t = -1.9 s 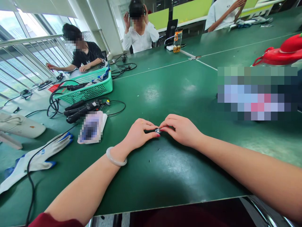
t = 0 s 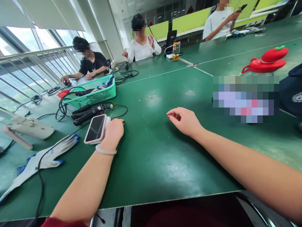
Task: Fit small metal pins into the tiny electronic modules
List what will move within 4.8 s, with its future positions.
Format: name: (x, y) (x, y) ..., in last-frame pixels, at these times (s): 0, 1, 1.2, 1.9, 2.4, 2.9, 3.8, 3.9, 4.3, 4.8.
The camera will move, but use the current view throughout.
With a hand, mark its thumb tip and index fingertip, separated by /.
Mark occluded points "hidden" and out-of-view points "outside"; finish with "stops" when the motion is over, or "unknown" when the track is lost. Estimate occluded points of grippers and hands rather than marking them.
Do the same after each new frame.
tiny blue-grey electronic module: hidden hidden (151, 125) (156, 133) stops
left hand: (124, 124)/(126, 122) (129, 119)/(130, 119) (152, 125)/(154, 125) (123, 121)/(115, 109) (101, 132)/(88, 122) (103, 135)/(91, 127) stops
right hand: (170, 116)/(168, 116) (169, 119)/(167, 121) (167, 121)/(165, 124) stops

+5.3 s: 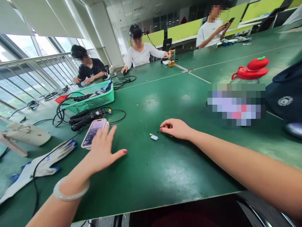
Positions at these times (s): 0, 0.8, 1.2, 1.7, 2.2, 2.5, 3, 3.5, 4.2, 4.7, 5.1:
tiny blue-grey electronic module: (154, 137) (157, 134) (157, 132) (160, 132) (159, 132) (155, 130) (155, 129) (157, 130) (158, 133) stops
small silver metal pin: hidden hidden (163, 131) (162, 135) (161, 139) stops
left hand: (125, 150)/(115, 127) (157, 135)/(160, 132) (155, 129)/(160, 128) (161, 129)/(164, 127) (162, 133)/(162, 125) (158, 131)/(159, 127) (157, 132)/(160, 126) (158, 132)/(160, 127) (160, 137)/(160, 131) (164, 139)/(162, 134) (162, 137)/(162, 131)
right hand: (160, 130)/(161, 129) (163, 134)/(160, 135) (163, 128)/(162, 130) (162, 129)/(161, 132) (165, 121)/(166, 126) (165, 135)/(164, 134) (163, 137)/(164, 139) (165, 137)/(165, 141) (164, 135)/(165, 138) (162, 133)/(162, 137) (162, 132)/(164, 133)

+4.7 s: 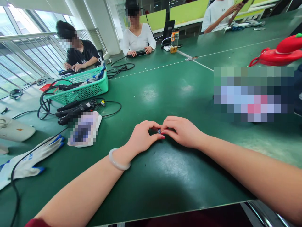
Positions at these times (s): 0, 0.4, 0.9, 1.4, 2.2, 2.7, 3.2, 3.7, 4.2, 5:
tiny blue-grey electronic module: (159, 131) (159, 131) (155, 127) (159, 130) (156, 123) (158, 126) (159, 127) (159, 125) (159, 127) (160, 127)
small silver metal pin: (161, 138) (161, 138) (161, 138) hidden hidden hidden hidden (173, 132) (164, 127) (163, 126)
left hand: (164, 137)/(162, 131) (162, 135)/(162, 128) (157, 130)/(159, 124) (163, 135)/(163, 128) (159, 127)/(159, 120) (162, 131)/(158, 125) (164, 132)/(161, 125) (163, 129)/(160, 122) (164, 132)/(162, 125) (164, 132)/(162, 125)
right hand: (162, 130)/(162, 135) (163, 128)/(165, 130) (162, 136)/(162, 138) (163, 128)/(163, 132) (166, 133)/(164, 133) (163, 127)/(164, 128) (164, 126)/(162, 127) (175, 132)/(172, 133) (167, 130)/(166, 134) (166, 133)/(165, 135)

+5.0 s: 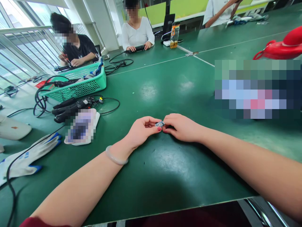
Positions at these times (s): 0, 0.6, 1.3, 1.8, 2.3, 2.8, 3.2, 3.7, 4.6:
tiny blue-grey electronic module: (159, 124) (160, 126) (159, 123) (156, 125) (126, 113) (123, 114) (120, 115) hidden hidden
left hand: (164, 130)/(162, 123) (163, 132)/(161, 126) (161, 127)/(162, 120) (161, 126)/(163, 119) (128, 115)/(131, 112) (122, 116)/(124, 115) (123, 116)/(123, 114) (121, 110)/(124, 107) (149, 114)/(154, 116)
right hand: (166, 130)/(165, 133) (168, 120)/(168, 124) (163, 125)/(162, 122) (156, 129)/(160, 126) (168, 115)/(167, 114) (168, 116)/(165, 114) (168, 116)/(165, 115) (168, 115)/(165, 114) (162, 125)/(159, 126)

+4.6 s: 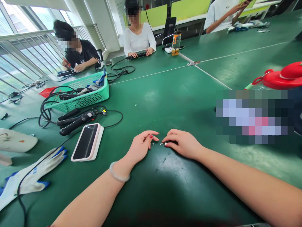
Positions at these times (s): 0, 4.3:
right hand: (165, 144)/(162, 143) (202, 158)/(194, 159)

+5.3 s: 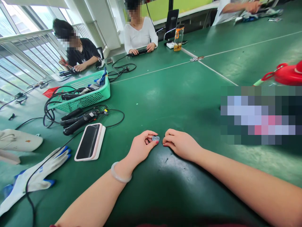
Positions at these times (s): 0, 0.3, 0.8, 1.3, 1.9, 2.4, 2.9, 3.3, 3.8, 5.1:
tiny blue-grey electronic module: (155, 139) (156, 140) (157, 140) (159, 146) (159, 147) (154, 137) (155, 136) (156, 139) (159, 143) (159, 148)
left hand: (158, 141)/(157, 135) (159, 144)/(157, 138) (160, 145)/(157, 139) (164, 152)/(160, 145) (164, 155)/(159, 145) (157, 141)/(153, 137) (160, 143)/(153, 135) (161, 146)/(153, 139) (163, 151)/(157, 144) (164, 155)/(159, 147)
right hand: (164, 142)/(164, 146) (165, 143)/(166, 146) (164, 143)/(166, 146) (164, 144)/(162, 147) (164, 146)/(160, 147) (166, 142)/(161, 140) (161, 147)/(161, 149) (164, 140)/(166, 142) (165, 145)/(165, 147) (166, 144)/(162, 147)

